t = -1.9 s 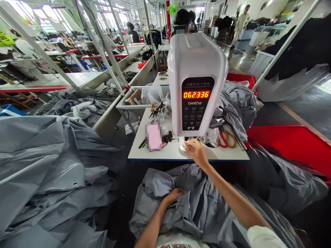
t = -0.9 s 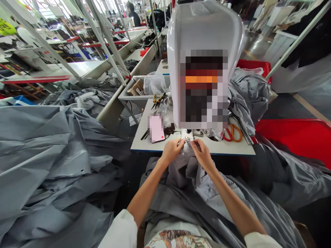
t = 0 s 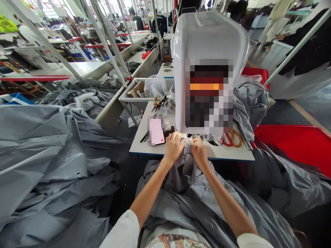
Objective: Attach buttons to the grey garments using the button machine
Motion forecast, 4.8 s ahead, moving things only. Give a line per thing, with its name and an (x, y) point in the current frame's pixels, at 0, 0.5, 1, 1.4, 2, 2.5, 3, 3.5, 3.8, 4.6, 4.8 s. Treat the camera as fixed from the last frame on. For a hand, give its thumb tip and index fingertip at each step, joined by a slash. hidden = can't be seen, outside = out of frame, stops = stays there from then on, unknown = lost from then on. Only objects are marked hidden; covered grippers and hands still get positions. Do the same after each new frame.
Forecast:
grey garment: (191, 193) (193, 195) (192, 194) (195, 191) (197, 190) (197, 191) (197, 191) (197, 192) (197, 191) (199, 189) (196, 187)
right hand: (192, 141)/(191, 142) (196, 142)/(191, 137) (197, 150)/(192, 141) (219, 136)/(215, 135) (219, 136)/(215, 135) (217, 134)/(216, 135) (217, 136)/(214, 135) (217, 137)/(212, 139) (217, 137)/(213, 138) (221, 137)/(224, 136) (201, 142)/(205, 142)

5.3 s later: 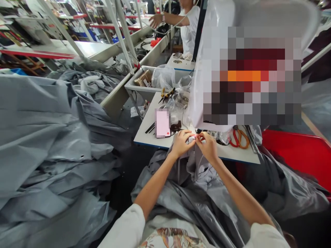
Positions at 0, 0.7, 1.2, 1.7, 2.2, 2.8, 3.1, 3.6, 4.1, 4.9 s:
grey garment: (197, 185) (196, 186) (196, 188) (193, 187) (196, 187) (193, 186) (195, 175) (194, 173) stops
right hand: (198, 137)/(197, 138) (198, 139)/(196, 139) (198, 140)/(196, 139) (196, 137)/(196, 137) (196, 138)/(197, 136) (196, 147)/(198, 143) (200, 149)/(198, 143) (207, 141)/(203, 139) (203, 144)/(197, 135) (198, 137)/(197, 135)

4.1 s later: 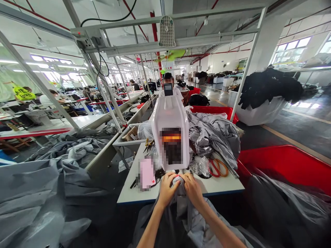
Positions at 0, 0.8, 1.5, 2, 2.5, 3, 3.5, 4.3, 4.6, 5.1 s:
grey garment: (185, 225) (185, 222) (189, 228) (193, 234) (200, 233) (201, 227) (202, 227) (198, 223) (196, 215) (197, 216)
right hand: (188, 183)/(179, 175) (178, 176)/(178, 175) (179, 178)/(178, 178) (179, 178)/(177, 177) (181, 180)/(178, 176) (183, 181)/(178, 175) (184, 181)/(179, 175) stops

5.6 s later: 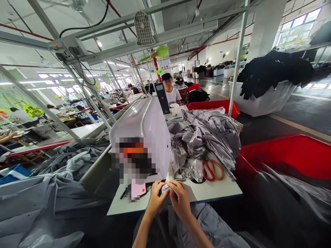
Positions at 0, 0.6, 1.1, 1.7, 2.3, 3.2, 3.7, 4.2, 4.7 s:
grey garment: (184, 229) (184, 228) (182, 221) (181, 225) (180, 224) (179, 226) (180, 224) (182, 229) (188, 237)
right hand: (172, 189)/(166, 183) (171, 189)/(166, 183) (172, 189)/(168, 185) (171, 189)/(166, 184) (171, 189)/(167, 184) (172, 193)/(165, 185) (172, 192)/(165, 185) (175, 187)/(171, 183) (185, 188)/(182, 185)

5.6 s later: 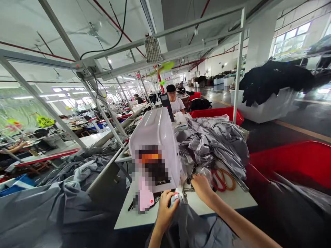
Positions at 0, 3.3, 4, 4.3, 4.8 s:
grey garment: (190, 231) (195, 246) outside outside outside

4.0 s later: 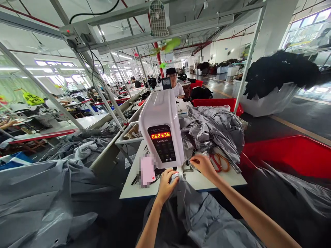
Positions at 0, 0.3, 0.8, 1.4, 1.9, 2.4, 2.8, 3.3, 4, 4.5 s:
grey garment: (190, 218) (193, 232) (192, 239) (192, 236) (190, 236) (189, 235) (189, 235) (189, 234) (188, 235) (187, 230)
right hand: (192, 162)/(189, 163) (188, 167)/(186, 168) (182, 172)/(182, 173) (178, 171)/(176, 173) (177, 174)/(176, 174) (179, 181)/(173, 177) (179, 180)/(174, 178) (180, 180)/(174, 178) (181, 178)/(182, 178) (184, 173)/(182, 175)

